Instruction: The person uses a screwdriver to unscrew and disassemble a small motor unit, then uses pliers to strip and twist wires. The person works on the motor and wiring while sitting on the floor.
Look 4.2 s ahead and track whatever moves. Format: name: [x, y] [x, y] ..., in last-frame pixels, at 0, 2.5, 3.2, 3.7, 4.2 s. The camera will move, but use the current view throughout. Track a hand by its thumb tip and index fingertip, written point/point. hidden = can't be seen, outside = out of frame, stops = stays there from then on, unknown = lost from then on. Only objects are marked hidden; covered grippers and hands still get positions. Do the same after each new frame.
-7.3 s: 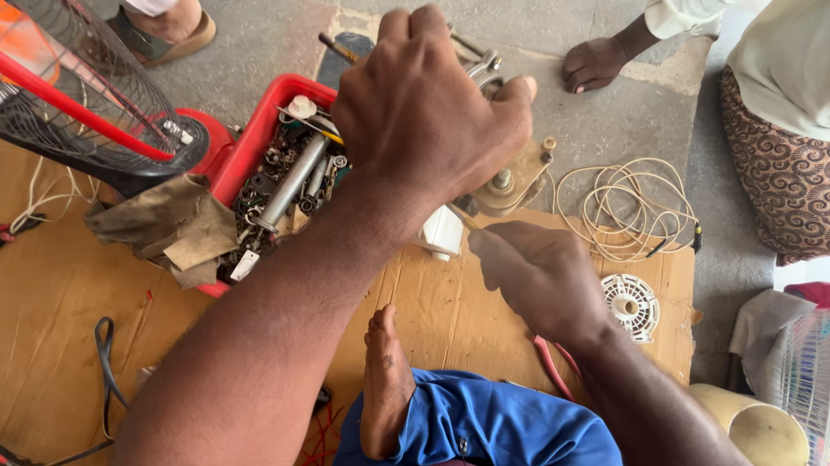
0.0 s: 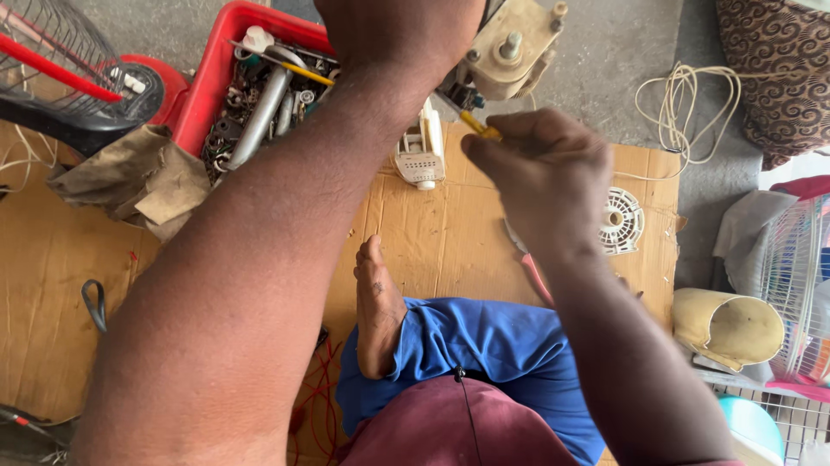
yellow-handled screwdriver: [482, 129] [489, 137] [499, 139] [502, 147] [509, 131]
right hand: [475, 139]/[494, 128] [520, 141]/[510, 138] [496, 149]/[507, 138] [541, 132]/[511, 156] [515, 140]/[521, 125]

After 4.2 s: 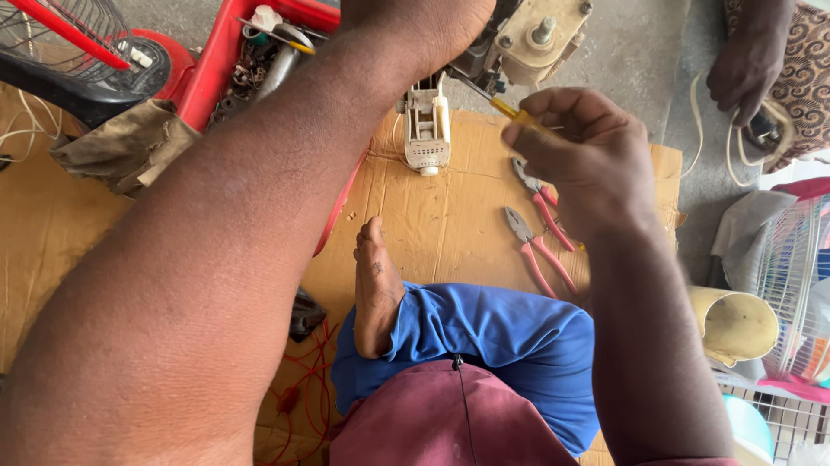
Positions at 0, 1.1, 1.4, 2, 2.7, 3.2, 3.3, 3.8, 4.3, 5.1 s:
metal fan motor with gearbox and white bracket: [495, 23] [478, 6] [473, 2] outside outside outside outside outside outside [423, 5]
yellow-handled screwdriver: [514, 114] [500, 122] [500, 124] [497, 126] [507, 122] [499, 124] [499, 126] [495, 118] [500, 121] [493, 124]
right hand: [519, 122]/[525, 109] [504, 128]/[508, 116] [511, 116]/[494, 139] [524, 112]/[498, 129] [525, 130]/[515, 120] [522, 123]/[505, 125] [519, 116]/[502, 131] [504, 110]/[494, 130] [527, 108]/[502, 122] [464, 91]/[452, 101]

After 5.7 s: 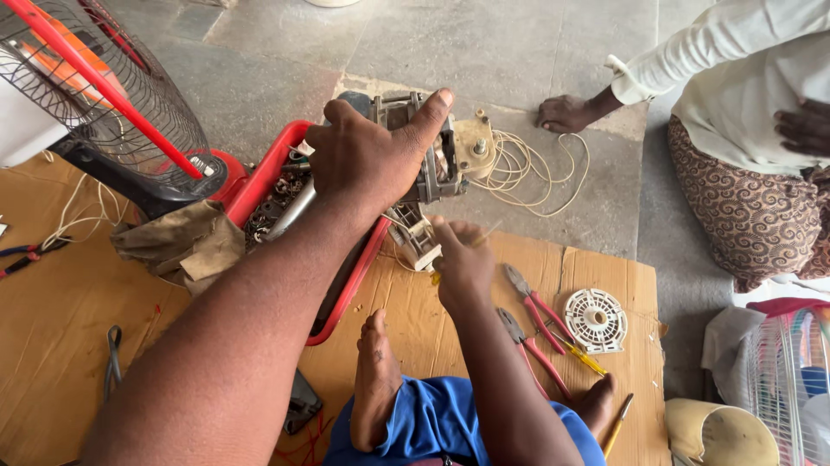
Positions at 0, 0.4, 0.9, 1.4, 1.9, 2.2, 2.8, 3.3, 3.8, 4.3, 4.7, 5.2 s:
metal fan motor with gearbox and white bracket: [421, 146] [419, 146] [411, 144] [401, 146] [395, 149] [391, 150] [380, 162] [357, 164] [380, 153] [377, 151] [385, 176] [414, 195]
yellow-handled screwdriver: [464, 250] [464, 253] [456, 237] [454, 236] [454, 231] [450, 228] [435, 244] [428, 247] [546, 291] [588, 330] [549, 357] [530, 246]
long thin motor screw: hidden hidden hidden hidden hidden hidden hidden [388, 209] [502, 246] [553, 287] hidden hidden
left hand: [445, 105]/[336, 109] [441, 107]/[333, 116] [432, 105]/[329, 116] [420, 107]/[320, 119] [411, 109]/[310, 120] [405, 113]/[307, 128] [378, 123]/[321, 147] [353, 129]/[335, 155] [383, 125]/[317, 111] [377, 122]/[327, 114] [402, 132]/[344, 117] [442, 130]/[401, 138]
right hand: [443, 209]/[448, 225] [452, 210]/[452, 227] [437, 209]/[432, 210] [437, 199]/[431, 206] [433, 206]/[427, 205] [425, 199]/[422, 203] [419, 202]/[411, 213] [401, 210]/[394, 219] [536, 258]/[521, 262] [578, 303]/[569, 303] [530, 325]/[540, 319] [537, 261]/[532, 242]

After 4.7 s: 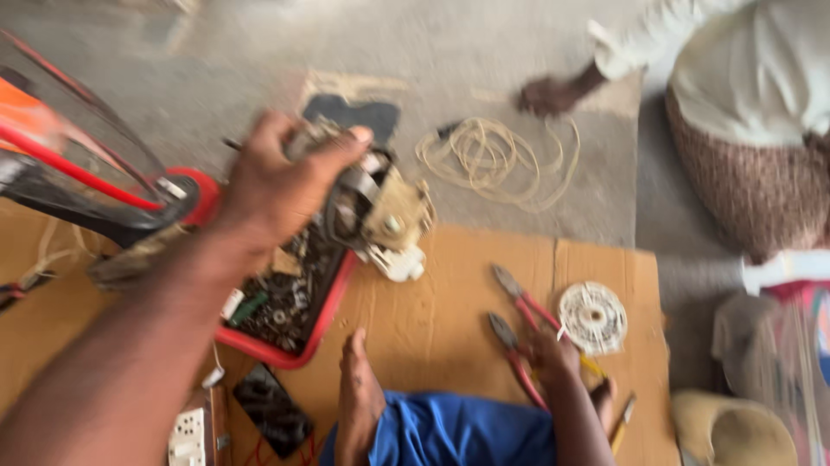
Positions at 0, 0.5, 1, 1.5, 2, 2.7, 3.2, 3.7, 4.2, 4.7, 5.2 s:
metal fan motor with gearbox and white bracket: [350, 190] [384, 206] [402, 213] [405, 212] [414, 215] [428, 237] [415, 223] [387, 237] [373, 237] [338, 257] [362, 251]
yellow-handled screwdriver: [551, 352] [515, 249] [479, 228] [482, 225] [487, 227] [501, 256] [498, 245] [476, 287] [445, 282] [413, 322] [431, 278]
left hand: [359, 145]/[302, 130] [405, 136]/[366, 147] [423, 146]/[387, 141] [427, 150]/[393, 146] [436, 149]/[403, 146] [455, 168]/[424, 162] [439, 153]/[409, 166] [431, 261]/[375, 161] [409, 265]/[355, 155] [361, 281]/[345, 177] [399, 261]/[361, 178]
right hand: [530, 320]/[540, 313] [522, 266]/[517, 244] [492, 241]/[484, 224] [494, 238]/[486, 223] [498, 241]/[488, 224] [517, 261]/[493, 238] [492, 246]/[490, 219] [485, 273]/[465, 255] [456, 272]/[437, 268] [425, 313]/[392, 283] [438, 287]/[419, 259]

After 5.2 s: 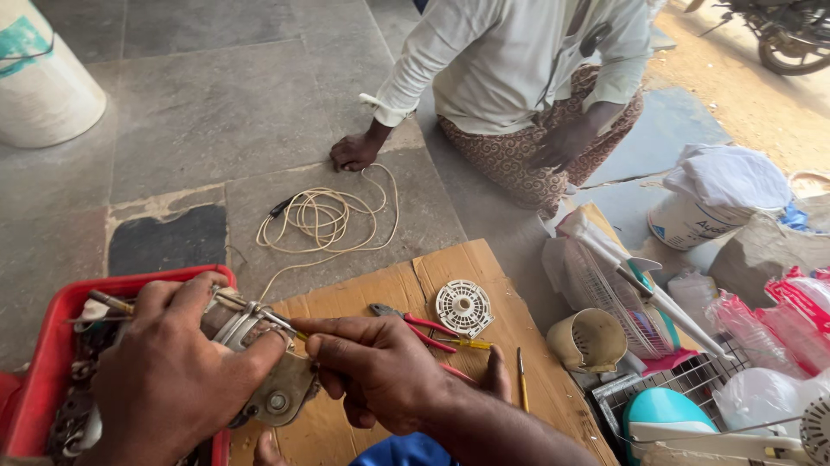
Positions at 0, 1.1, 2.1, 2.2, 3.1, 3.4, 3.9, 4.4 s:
metal fan motor with gearbox and white bracket: [233, 352] [213, 319] [216, 312] [221, 319] [205, 321] [199, 325] [203, 323] [207, 324]
yellow-handled screwdriver: [311, 340] [295, 320] [289, 303] [295, 301] [282, 292] [271, 302] [280, 300] [281, 303]
left hand: [275, 342]/[203, 283] [251, 313]/[184, 258] [243, 308]/[178, 254] [249, 305]/[182, 252] [225, 329]/[198, 286] [217, 341]/[214, 300] [229, 317]/[177, 273] [230, 316]/[162, 268]
right hand: [320, 344]/[295, 330] [308, 300]/[271, 305] [295, 291]/[302, 341] [298, 299]/[312, 335] [273, 297]/[278, 292] [278, 309]/[290, 334] [288, 298]/[296, 309] [292, 287]/[295, 313]

